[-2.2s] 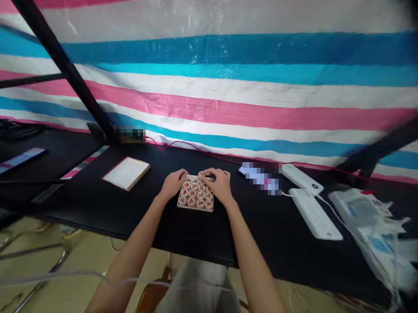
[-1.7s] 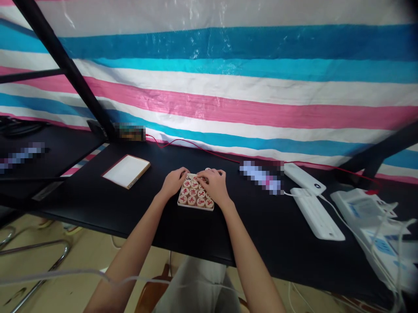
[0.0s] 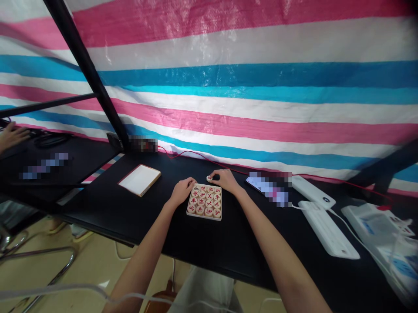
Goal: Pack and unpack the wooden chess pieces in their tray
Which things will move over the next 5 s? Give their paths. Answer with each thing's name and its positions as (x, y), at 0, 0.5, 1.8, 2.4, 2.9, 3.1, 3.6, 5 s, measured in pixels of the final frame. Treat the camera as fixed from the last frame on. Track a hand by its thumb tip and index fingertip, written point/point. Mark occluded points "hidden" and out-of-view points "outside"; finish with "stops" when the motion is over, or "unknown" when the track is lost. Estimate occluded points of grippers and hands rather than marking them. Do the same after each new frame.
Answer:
chess box lid: (140, 180) (140, 180) (140, 180) (140, 180) (136, 178) (151, 167) (213, 205) (204, 200)
round wooden chess piece: (210, 178) (206, 177) (194, 187) stops
left hand: (194, 182)/(196, 185) (194, 182)/(197, 184) (193, 181)/(196, 184) (193, 181)/(196, 183) (154, 179)/(152, 179) (156, 173)/(156, 171) (195, 186)/(198, 189) (195, 186)/(199, 181)
right hand: (210, 181)/(210, 178) (206, 179)/(207, 178) (200, 185)/(199, 187) (199, 186)/(197, 188) (242, 185)/(238, 184) (243, 185)/(238, 184) (232, 194)/(229, 177) (214, 194)/(214, 183)

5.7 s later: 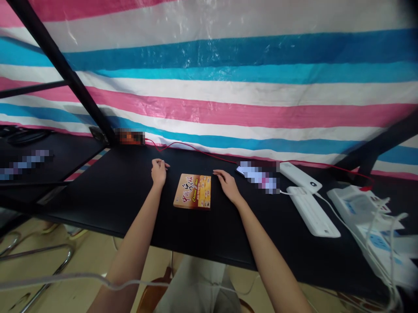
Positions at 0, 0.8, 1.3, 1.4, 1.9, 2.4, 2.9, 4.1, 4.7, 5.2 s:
chess box lid: (193, 191) (193, 191) (195, 191) (194, 191) (190, 194) (122, 152) (157, 174) (145, 174) stops
left hand: (163, 161)/(163, 161) (173, 168)/(174, 166) (179, 197)/(180, 186) (179, 196)/(180, 185) (179, 203)/(161, 185) (138, 172)/(133, 162) (151, 185)/(155, 185) (171, 167)/(177, 165) (166, 161)/(172, 162) (169, 163)/(174, 164)
right hand: (219, 175)/(214, 171) (213, 179)/(213, 166) (207, 186)/(210, 171) (206, 187)/(208, 172) (215, 187)/(206, 169) (216, 178)/(209, 169) (212, 182)/(208, 173) (204, 189)/(202, 179) (201, 188)/(198, 184) (209, 179)/(208, 176)

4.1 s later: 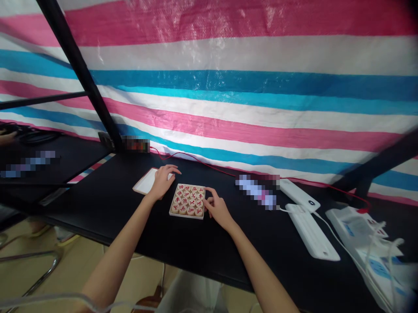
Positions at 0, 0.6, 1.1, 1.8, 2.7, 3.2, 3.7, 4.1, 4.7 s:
round wooden chess piece: hidden hidden hidden hidden hidden (201, 189) (219, 191) (214, 193) hidden
right hand: (204, 200)/(203, 190) (201, 199)/(198, 195) (209, 191)/(209, 188) (211, 196)/(208, 187) (202, 193)/(203, 187) (201, 193)/(201, 188) (222, 194)/(220, 191) (216, 195)/(213, 188) (198, 193)/(193, 189)

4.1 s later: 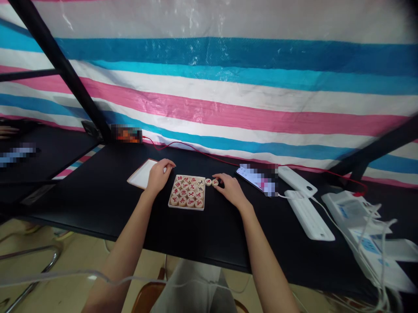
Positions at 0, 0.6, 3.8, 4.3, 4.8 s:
round wooden chess piece: hidden (195, 178) (221, 179) hidden hidden
left hand: (170, 166)/(175, 167) (170, 167)/(176, 168) (121, 148)/(103, 138) unknown
right hand: (217, 185)/(213, 178) (198, 184)/(193, 180) (229, 187)/(221, 177) (199, 184)/(194, 183) (197, 183)/(192, 183)

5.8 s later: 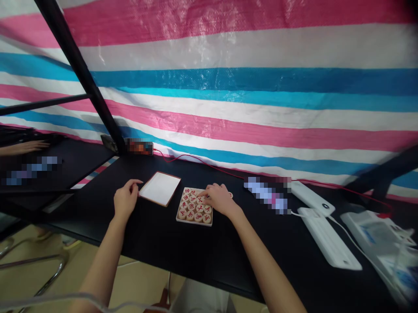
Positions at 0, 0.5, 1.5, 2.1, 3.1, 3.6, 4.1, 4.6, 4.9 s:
round wooden chess piece: (202, 198) (221, 187) (237, 197) stops
round wooden chess piece: hidden hidden (208, 210) (209, 207) (218, 202) stops
round wooden chess piece: hidden hidden hidden hidden hidden hidden (200, 207) (222, 196) (229, 201)
left hand: (135, 185)/(140, 182) (140, 189)/(145, 187) (143, 190)/(147, 187) (143, 190)/(147, 188) (144, 191)/(148, 188) (144, 191)/(148, 188) (144, 191)/(148, 188) (143, 190)/(148, 188) (160, 207)/(165, 205)
right hand: (204, 201)/(199, 196) (221, 192)/(221, 187) (240, 199)/(238, 190) (210, 209)/(210, 204) (222, 206)/(224, 207) (223, 203)/(223, 206) (202, 211)/(198, 205) (223, 199)/(223, 195) (231, 205)/(230, 198)

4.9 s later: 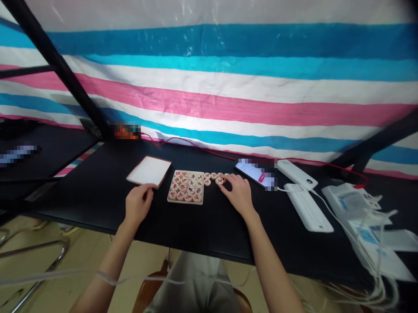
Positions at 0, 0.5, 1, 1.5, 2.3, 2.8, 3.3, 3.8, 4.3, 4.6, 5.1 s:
round wooden chess piece: hidden (197, 197) (197, 197) (198, 198) (221, 183) (225, 182) (221, 182) stops
round wooden chess piece: hidden hidden hidden hidden hidden (191, 198) (191, 198) (191, 198) (191, 196) (225, 184) (228, 190)
left hand: (151, 189)/(156, 188) (164, 196)/(167, 192) (165, 196)/(169, 192) (169, 195)/(167, 200) stops
right hand: (222, 184)/(221, 178) (219, 186)/(223, 186) (219, 185)/(220, 187) (200, 202)/(198, 195) (220, 185)/(221, 181) (228, 185)/(226, 179) (226, 187)/(222, 183) (201, 194)/(197, 189) (190, 199)/(193, 194) (226, 185)/(224, 184) (230, 189)/(231, 190)

